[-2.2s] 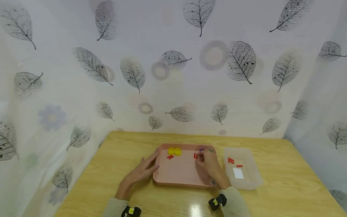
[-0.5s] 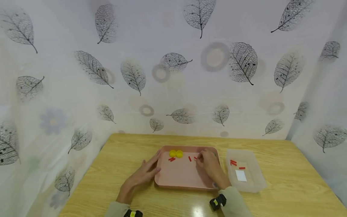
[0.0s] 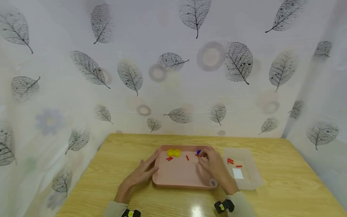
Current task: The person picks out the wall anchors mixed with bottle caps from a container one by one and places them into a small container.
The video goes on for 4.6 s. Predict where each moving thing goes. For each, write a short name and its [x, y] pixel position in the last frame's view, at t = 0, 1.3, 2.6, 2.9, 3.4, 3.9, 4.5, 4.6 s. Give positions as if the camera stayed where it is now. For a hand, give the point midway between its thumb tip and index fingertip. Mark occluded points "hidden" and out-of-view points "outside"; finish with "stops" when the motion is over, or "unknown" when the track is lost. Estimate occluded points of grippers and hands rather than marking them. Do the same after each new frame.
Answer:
red wall anchor: [197, 156] [234, 153] hidden hidden [231, 169] stops
right hand: [199, 158] [236, 156] [223, 159] [213, 160] [197, 157] [189, 156] [187, 158] [187, 159]

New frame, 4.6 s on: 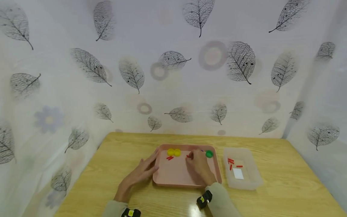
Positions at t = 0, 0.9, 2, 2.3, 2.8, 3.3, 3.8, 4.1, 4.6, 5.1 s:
red wall anchor: [188, 156] [191, 160] [228, 153] [238, 152] [239, 154] [236, 160] hidden hidden hidden hidden
right hand: [187, 158] [193, 162] [230, 155] [240, 155] [241, 157] [240, 157] [229, 157] [218, 160] [199, 162] [184, 164]

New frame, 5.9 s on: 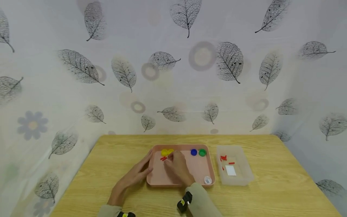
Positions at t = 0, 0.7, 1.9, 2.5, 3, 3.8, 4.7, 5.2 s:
red wall anchor: [163, 158] [162, 158] [178, 155] [206, 150] [223, 147] [226, 154] [222, 158] hidden
right hand: [167, 160] [162, 160] [177, 157] [205, 152] [223, 149] [228, 155] [223, 153] [211, 153]

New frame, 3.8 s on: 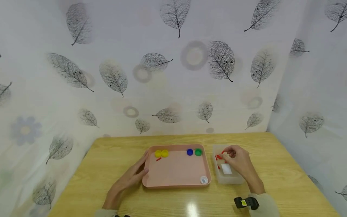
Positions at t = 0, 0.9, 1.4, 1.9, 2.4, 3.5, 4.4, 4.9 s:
right hand: [224, 154] [219, 152] [207, 152] [191, 155] [174, 155] [159, 161] [156, 161] [158, 163]

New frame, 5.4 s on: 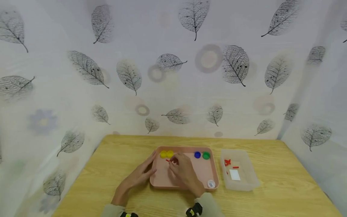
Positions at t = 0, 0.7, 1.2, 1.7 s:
red wall anchor: [168, 160] [193, 163] [220, 156] [235, 162]
right hand: [170, 163] [196, 166] [223, 160] [239, 166]

